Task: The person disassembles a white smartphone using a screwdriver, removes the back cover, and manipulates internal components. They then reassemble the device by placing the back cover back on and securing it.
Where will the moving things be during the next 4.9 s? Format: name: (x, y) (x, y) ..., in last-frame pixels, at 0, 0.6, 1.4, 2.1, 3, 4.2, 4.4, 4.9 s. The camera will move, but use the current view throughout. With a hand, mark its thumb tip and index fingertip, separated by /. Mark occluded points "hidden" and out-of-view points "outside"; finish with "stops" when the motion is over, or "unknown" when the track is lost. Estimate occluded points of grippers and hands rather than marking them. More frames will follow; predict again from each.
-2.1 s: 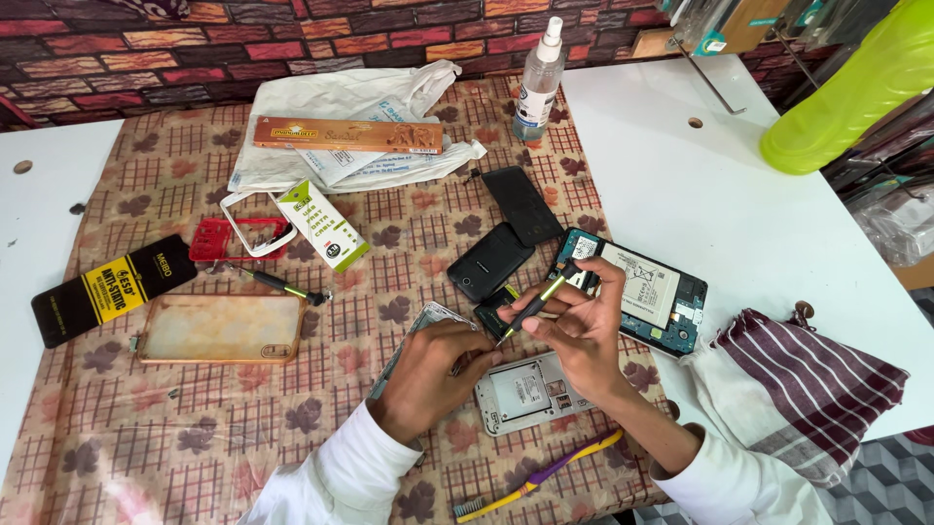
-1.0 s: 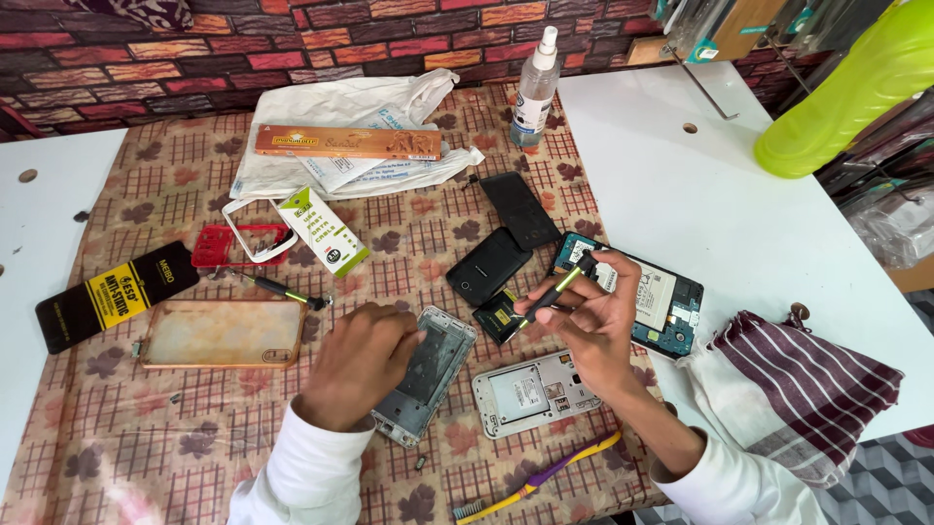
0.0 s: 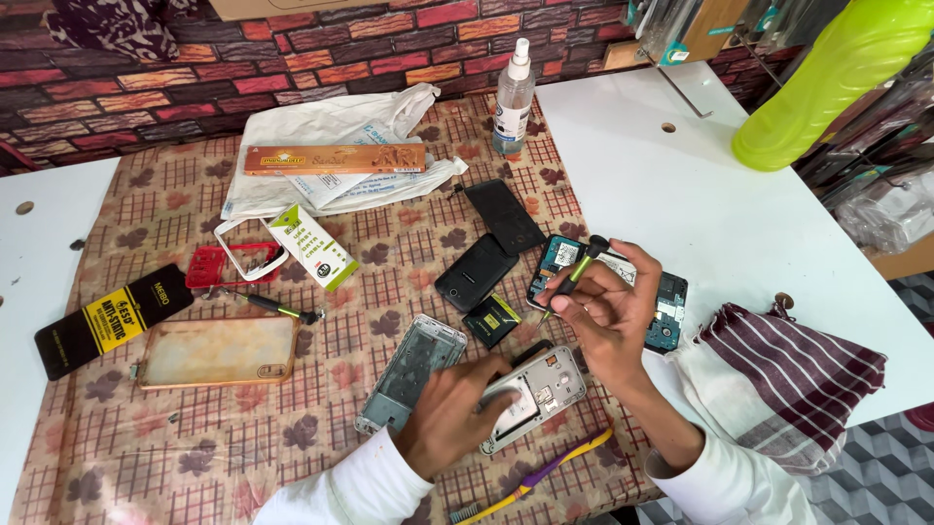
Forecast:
black and green precision screwdriver: (574, 277) (593, 276) (595, 277) (589, 276) (526, 348) (533, 362) (532, 357) (539, 380)
white smartphone body: (527, 398) (505, 377) (523, 396) stops
left hand: (514, 396)/(508, 376) (487, 362)/(486, 354) (508, 389)/(497, 368) (525, 436)/(501, 352) (518, 434)/(494, 371) (517, 434)/(498, 353) (514, 436)/(495, 345) (513, 435)/(490, 330)
right hand: (558, 299)/(608, 244) (577, 292)/(638, 243) (578, 293)/(635, 243) (573, 293)/(631, 240) (539, 350)/(528, 344) (557, 351)/(536, 350) (553, 357)/(533, 357) (555, 358)/(539, 351)

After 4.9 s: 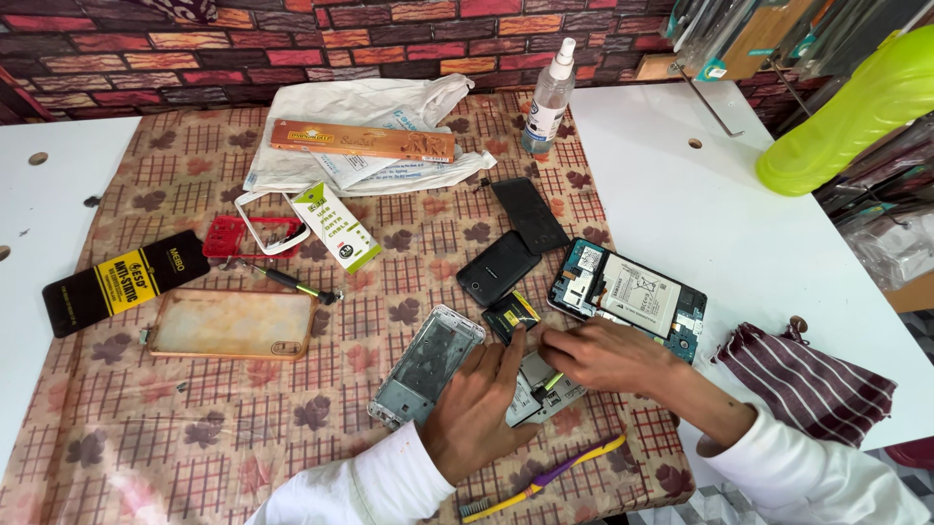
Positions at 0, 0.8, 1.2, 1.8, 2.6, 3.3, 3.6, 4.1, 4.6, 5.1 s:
black and green precision screwdriver: (555, 381) (606, 342) (613, 346) (606, 404) (637, 371) (657, 367) (631, 371) (614, 376) (622, 380) (631, 379)
left hand: (531, 434)/(515, 327) (532, 435)/(520, 331) (534, 435)/(520, 336) (535, 435)/(520, 342) (536, 430)/(519, 341) (537, 429)/(525, 353) (537, 433)/(535, 359) stops
right hand: (572, 360)/(556, 352) (581, 340)/(578, 348) (593, 345)/(595, 342) (578, 401)/(570, 389) (605, 359)/(609, 337) (625, 361)/(623, 343) (606, 368)/(601, 356) (585, 371)/(582, 364) (595, 374)/(589, 363) (604, 373)/(599, 362)

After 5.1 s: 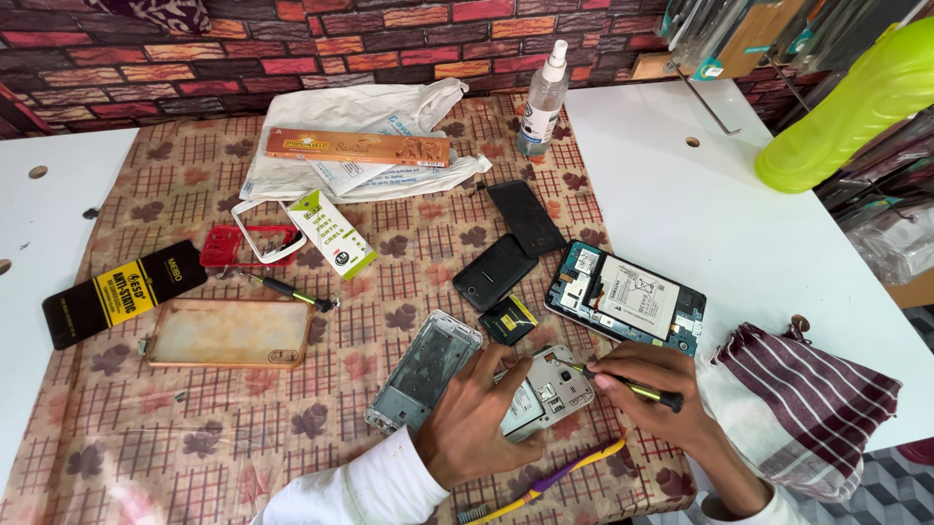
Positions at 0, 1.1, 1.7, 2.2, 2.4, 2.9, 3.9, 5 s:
black and green precision screwdriver: (625, 382) (642, 344) (632, 352) (606, 363) (577, 352) (597, 368) stops
white smartphone body: (537, 395) (539, 399) (530, 401) (520, 387) (534, 398) (533, 403) (535, 403) (488, 345)
left hand: (535, 436)/(528, 363) (539, 435)/(525, 363) (528, 417)/(533, 392) (516, 390)/(527, 382) (526, 440)/(528, 369) (524, 447)/(531, 356) (524, 447)/(534, 352) (470, 332)/(505, 328)
right hand: (598, 375)/(593, 364) (616, 347)/(622, 334) (610, 360)/(608, 339) (594, 372)/(584, 353) (594, 372)/(577, 357) (558, 404)/(553, 380) (559, 443)/(550, 372) (542, 446)/(512, 379)

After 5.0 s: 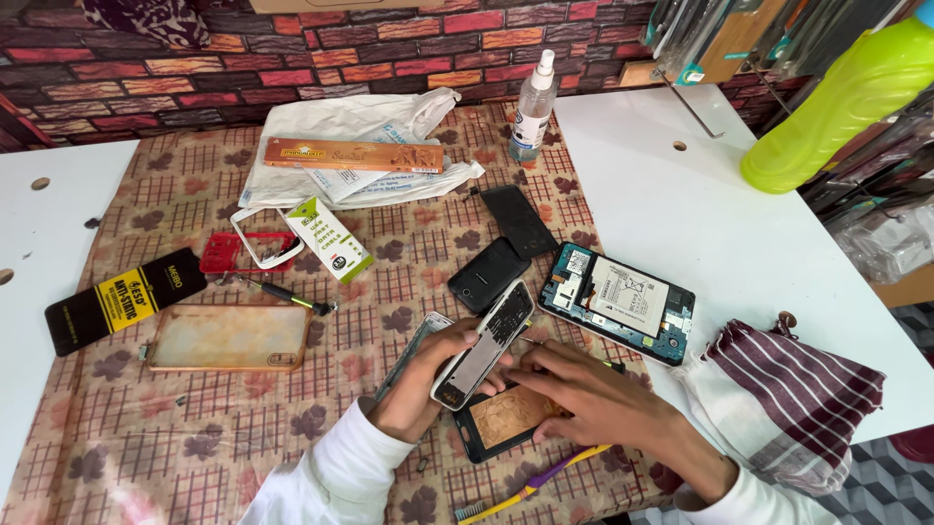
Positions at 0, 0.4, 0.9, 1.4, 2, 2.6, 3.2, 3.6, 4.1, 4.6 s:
white smartphone body: (485, 344) (480, 338) (484, 357) (488, 350) (497, 337) (506, 343) (508, 342) (505, 346) (504, 350) (512, 345)
black phone display with copper backing: (514, 416) (517, 417) (575, 390) (526, 413) stops
left hand: (467, 331)/(502, 328) (466, 328)/(497, 326) (486, 359)/(483, 315) (475, 343)/(481, 314) (489, 345)/(473, 324) (493, 352)/(478, 338) (477, 341)/(472, 320) (472, 343)/(460, 334) (471, 338)/(459, 331) (469, 334)/(475, 326)
right hand: (539, 445)/(510, 378) (539, 452)/(525, 392) (583, 393)/(587, 377) (526, 410)/(520, 374) (541, 366)/(527, 338) (515, 351)/(522, 342) (519, 349)/(525, 340) (517, 353)/(524, 336) (516, 356)/(523, 341) (518, 351)/(524, 345)

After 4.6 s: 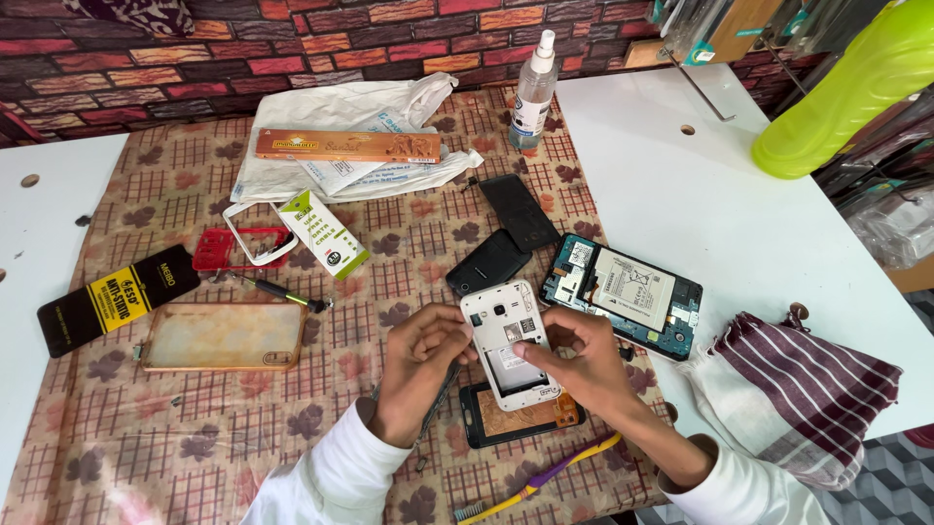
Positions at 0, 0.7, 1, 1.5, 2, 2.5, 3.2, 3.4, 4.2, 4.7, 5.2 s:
white smartphone body: (511, 344) (518, 346) (503, 357) (495, 346) (495, 349) (494, 353) (489, 358) (493, 355) (522, 330) (528, 317) (477, 359)
left hand: (467, 334)/(472, 325) (466, 375)/(497, 303) (460, 332)/(487, 316) (440, 315)/(474, 310) (439, 317)/(472, 311) (433, 314)/(471, 311) (431, 314)/(469, 313) (431, 313)/(470, 311) (443, 315)/(469, 320) (447, 313)/(466, 304) (426, 309)/(470, 298)
right hand: (518, 350)/(524, 344) (519, 377)/(522, 363) (508, 385)/(503, 365) (523, 392)/(527, 322) (528, 391)/(523, 322) (530, 394)/(523, 327) (525, 405)/(517, 335) (523, 378)/(521, 321) (566, 329)/(554, 303) (569, 327)/(568, 303) (497, 437)/(484, 404)

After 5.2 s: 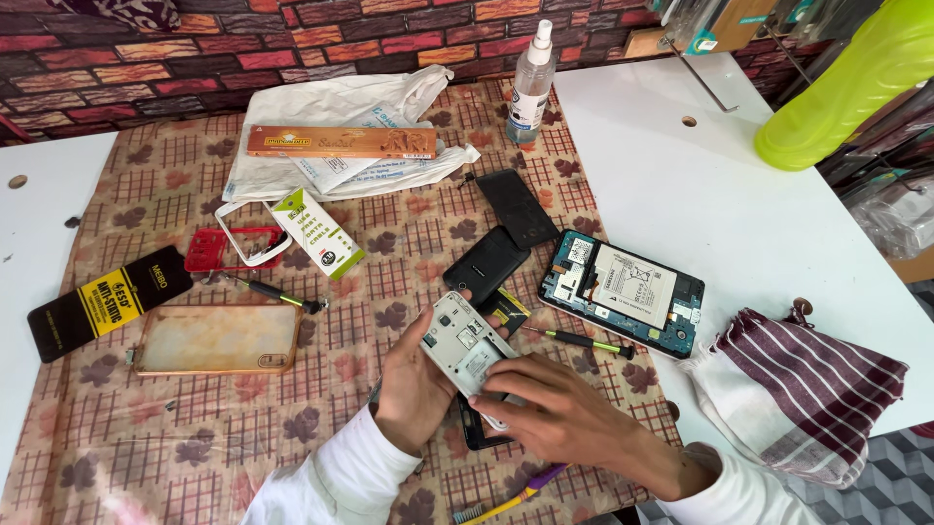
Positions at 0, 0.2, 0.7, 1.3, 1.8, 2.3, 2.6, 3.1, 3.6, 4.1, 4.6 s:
white smartphone body: (474, 360) (484, 369) (502, 360) (507, 352) (508, 353) (513, 357) (516, 357) (511, 358) (503, 320) (522, 333) (528, 352)
left hand: (421, 310)/(467, 297) (431, 312)/(478, 305) (448, 327)/(471, 301) (456, 343)/(465, 321) (461, 346)/(458, 317) (468, 355)/(462, 328) (476, 358)/(467, 333) (467, 349)/(466, 330) (454, 328)/(446, 309) (475, 345)/(469, 330) (488, 349)/(471, 335)
right hand: (495, 440)/(482, 406) (490, 408)/(489, 367) (522, 367)/(515, 326) (527, 360)/(519, 324) (527, 359)/(518, 327) (516, 369)/(516, 334) (517, 364)/(521, 340) (527, 359)/(527, 322) (549, 341)/(547, 310) (558, 327)/(564, 309) (532, 345)/(562, 328)

